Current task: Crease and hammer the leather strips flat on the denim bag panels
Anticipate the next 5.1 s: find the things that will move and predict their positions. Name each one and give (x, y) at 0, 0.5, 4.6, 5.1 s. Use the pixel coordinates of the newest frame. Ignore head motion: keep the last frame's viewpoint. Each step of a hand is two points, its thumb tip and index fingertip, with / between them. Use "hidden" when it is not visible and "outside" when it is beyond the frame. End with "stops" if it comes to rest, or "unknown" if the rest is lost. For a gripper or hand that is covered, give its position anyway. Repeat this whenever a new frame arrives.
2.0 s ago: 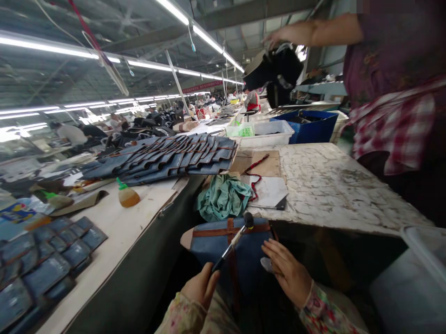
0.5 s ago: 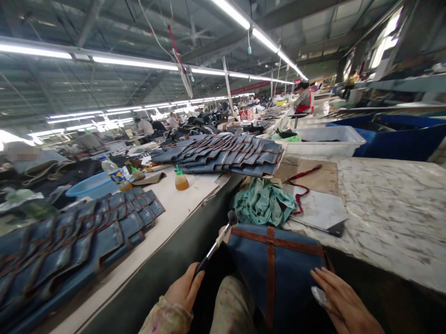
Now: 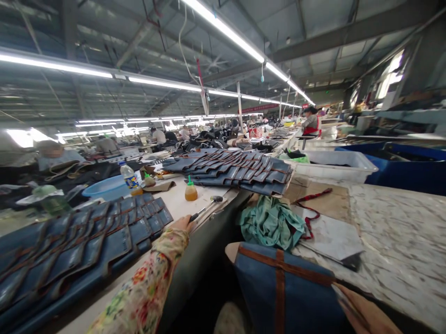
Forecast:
black-handled mallet: (201, 212) (192, 217) stops
blue denim bag panel with brown leather strips: (284, 290) (277, 275) (282, 302) (288, 297)
small gray creasing tool: (335, 296) (333, 260) (332, 282) outside
left hand: (194, 221)/(193, 219) (229, 250)/(230, 243) unknown
right hand: (347, 310)/(336, 288) (322, 261)/(315, 256) (334, 281)/(341, 293) outside/(345, 312)

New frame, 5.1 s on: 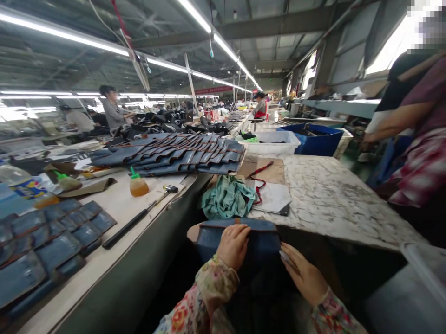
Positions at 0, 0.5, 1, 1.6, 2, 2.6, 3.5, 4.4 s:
blue denim bag panel with brown leather strips: (242, 254) (240, 253) (240, 249) (238, 249) stops
small gray creasing tool: (286, 258) (286, 260) (286, 225) (278, 230) (270, 233) (240, 232) stops
left hand: (245, 239)/(252, 229) (255, 245)/(260, 235) (267, 239)/(272, 232) (277, 245)/(277, 233) (264, 243)/(264, 232) (232, 240)/(236, 230) (231, 236)/(234, 234) (229, 240)/(234, 231)
right hand: (287, 261)/(279, 248) (286, 263)/(278, 249) (279, 227)/(276, 224) (285, 233)/(279, 225) (275, 240)/(268, 233) (244, 239)/(237, 233) stops

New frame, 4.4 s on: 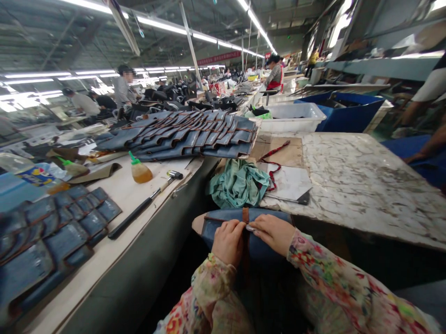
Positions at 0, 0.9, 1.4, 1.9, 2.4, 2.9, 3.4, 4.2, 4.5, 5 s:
blue denim bag panel with brown leather strips: (247, 244) (247, 241) (250, 248) (245, 247) (242, 248) (241, 250) (249, 249) (244, 251) (238, 255) (255, 256)
small gray creasing tool: (251, 228) (248, 223) (266, 226) (234, 225) (237, 226) (241, 227) (244, 228) (294, 223) (289, 230) (309, 232)
left hand: (240, 234)/(246, 224) (245, 241)/(249, 230) (235, 237)/(238, 225) (227, 238)/(231, 224) (208, 234)/(211, 222) (199, 232)/(200, 222) (207, 222)/(209, 217) (194, 229)/(197, 233) (189, 228)/(192, 233) (205, 220)/(208, 228)
right hand: (255, 232)/(247, 228) (254, 228)/(248, 223) (272, 233)/(261, 228) (241, 230)/(232, 226) (218, 226)/(212, 225) (206, 226)/(199, 225) (252, 235)/(242, 229) (288, 230)/(287, 221) (282, 237)/(283, 224) (301, 238)/(302, 225)

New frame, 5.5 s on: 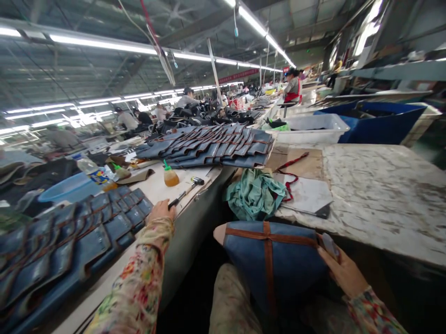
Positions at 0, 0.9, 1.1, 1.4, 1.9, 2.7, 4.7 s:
black-handled mallet: (180, 198) (237, 251) (239, 261) (245, 264) (254, 258) (293, 260) (176, 216)
blue denim bag panel with brown leather strips: (272, 262) (268, 259) (268, 260) (270, 262) (268, 256) (268, 254) (268, 247)
small gray creasing tool: (330, 246) (313, 268) (313, 269) (314, 273) (314, 275) (317, 281) (321, 239)
left hand: (177, 205)/(176, 204) (226, 279)/(224, 281) (226, 286)/(226, 287) (229, 287)/(229, 289) (244, 282)/(245, 281) (275, 279)/(270, 284) (192, 236)/(195, 231)
right hand: (318, 249)/(316, 236) (322, 279)/(308, 256) (324, 280)/(309, 257) (324, 281)/(308, 256) (328, 286)/(313, 258) (331, 293)/(313, 261) (313, 240)/(307, 239)

